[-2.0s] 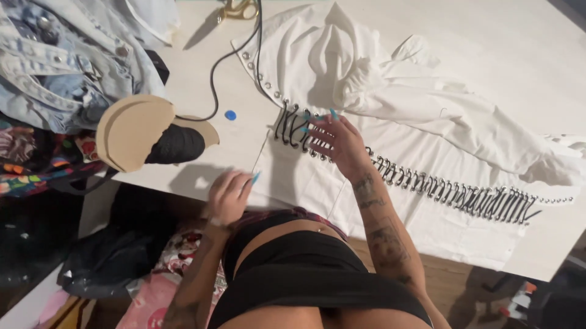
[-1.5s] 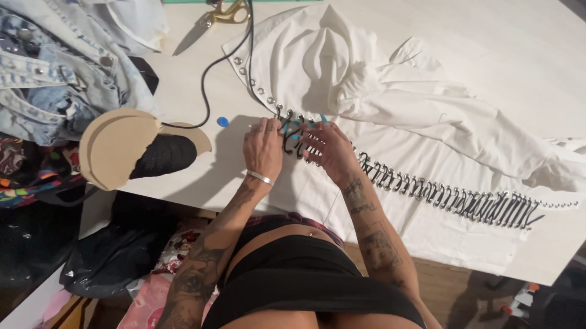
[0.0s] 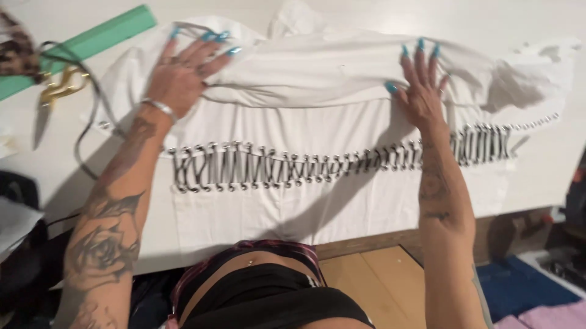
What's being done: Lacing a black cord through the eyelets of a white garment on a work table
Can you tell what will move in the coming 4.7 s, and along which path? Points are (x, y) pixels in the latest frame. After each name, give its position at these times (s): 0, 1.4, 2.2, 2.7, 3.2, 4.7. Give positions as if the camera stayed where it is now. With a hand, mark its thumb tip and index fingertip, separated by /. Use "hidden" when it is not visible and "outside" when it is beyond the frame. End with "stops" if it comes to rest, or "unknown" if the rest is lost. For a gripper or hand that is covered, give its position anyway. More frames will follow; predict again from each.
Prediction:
white garment with eyelets: (325, 128) (330, 141) (338, 144) stops
left hand: (206, 79)/(230, 56) (206, 289)/(220, 269) (245, 262)/(250, 238) (244, 264)/(247, 238) (243, 253)/(249, 229) (232, 147)/(225, 114)
right hand: (389, 84)/(405, 46) (448, 232)/(464, 214) (462, 212)/(481, 191) (471, 212)/(490, 190) (464, 201)/(488, 183) (412, 115)/(426, 78)

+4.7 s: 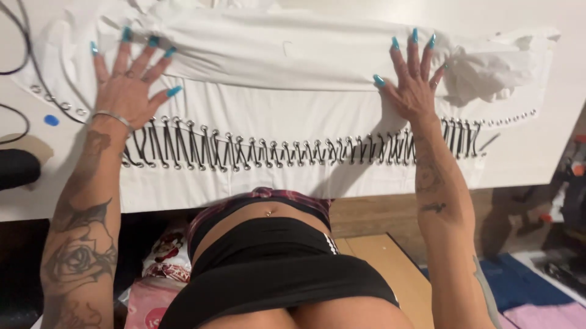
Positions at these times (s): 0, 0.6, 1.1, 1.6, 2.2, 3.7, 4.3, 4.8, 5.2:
white garment with eyelets: (298, 105) (249, 105) (237, 104) (236, 108) (236, 103) (224, 112) (232, 105) stops
black lacing cord: (145, 144) (145, 144) (135, 139) (133, 138) (128, 138) (66, 132) (134, 136) (86, 124) (96, 134)
left hand: (173, 89)/(170, 53) (68, 147)/(46, 138) (125, 158)/(114, 155) (127, 159)/(116, 158) (109, 152)/(99, 152) (120, 179)/(102, 175) (128, 160)/(119, 160) (145, 181)/(139, 184) (130, 176)/(129, 176)
right hand: (378, 80)/(396, 41) (305, 58)/(291, 63) (125, 102)/(125, 124) (96, 80)/(108, 97) (112, 106)/(115, 116) outside (121, 105)/(123, 115) outside unknown

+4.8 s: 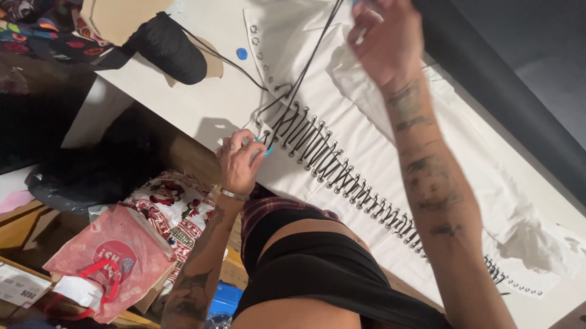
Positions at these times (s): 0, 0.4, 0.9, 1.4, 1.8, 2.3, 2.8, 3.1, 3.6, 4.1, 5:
white garment with eyelets: (380, 157) (388, 158) (392, 161) (392, 166) (387, 172) (398, 175) (396, 165) (399, 166) (395, 167) (391, 167) (366, 171)
black lacing cord: (293, 96) (289, 105) (284, 118) (284, 118) (284, 118) (284, 118) (291, 126) (289, 121) (301, 100) (305, 99) (273, 122)
left hand: (266, 153)/(263, 153) (265, 144)/(263, 142) (281, 144)/(277, 128) (268, 175)/(242, 147) (264, 179)/(234, 154) (262, 181)/(229, 154) (279, 144)/(271, 125) (280, 131)/(276, 126) (278, 146)/(278, 148) (279, 152)/(274, 149) (260, 176)/(229, 147)

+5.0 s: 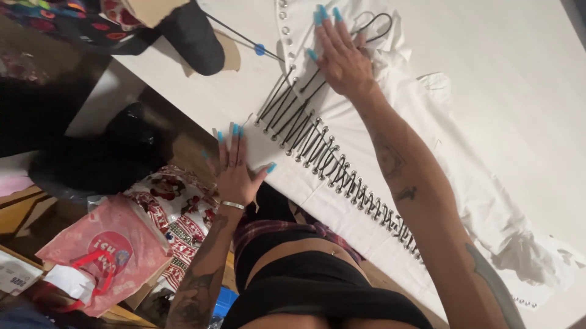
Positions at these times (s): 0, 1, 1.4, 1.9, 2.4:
white garment with eyelets: (385, 160) (276, 234) stops
left hand: (271, 167)/(243, 135) (217, 276)/(198, 270) (228, 328)/(215, 323) (200, 317)/(192, 307) (132, 295)/(119, 292)
right hand: (310, 50)/(317, 20) (323, 266)/(315, 254) (285, 296)/(279, 292) (238, 323)/(229, 318) (221, 247)/(211, 246)

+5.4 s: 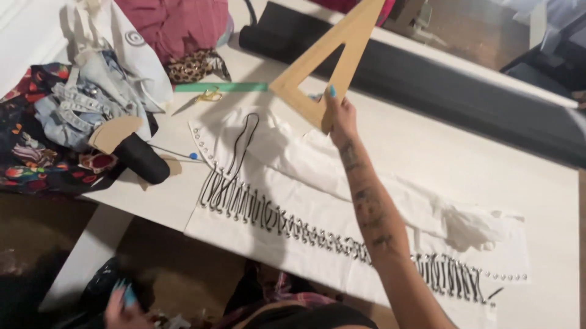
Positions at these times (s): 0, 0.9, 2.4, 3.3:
white garment with eyelets: (339, 215) (345, 208) (316, 195) (265, 152)
black lacing cord: (227, 187) (227, 187) (237, 193) (196, 151)
right hand: (331, 86)/(330, 98) (433, 266)/(438, 252) (267, 176)/(258, 186) (255, 174)/(248, 184)

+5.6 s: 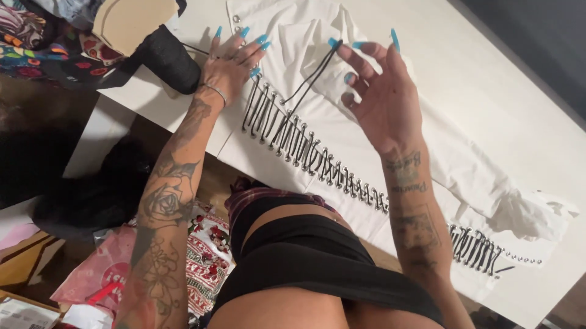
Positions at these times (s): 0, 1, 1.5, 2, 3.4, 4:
black lacing cord: (302, 91) (276, 101) (276, 119) (299, 97) (310, 87) (313, 83)
left hand: (243, 68)/(263, 49) (269, 102)/(268, 99) (256, 120)/(254, 114) (272, 142)/(268, 125) (273, 81)/(282, 60) (227, 41)/(261, 35)
right hand: (389, 49)/(364, 53) (310, 110)/(308, 113) (316, 96)/(306, 102) (365, 34)/(344, 40) (392, 22)/(378, 20) (382, 41)/(378, 29)

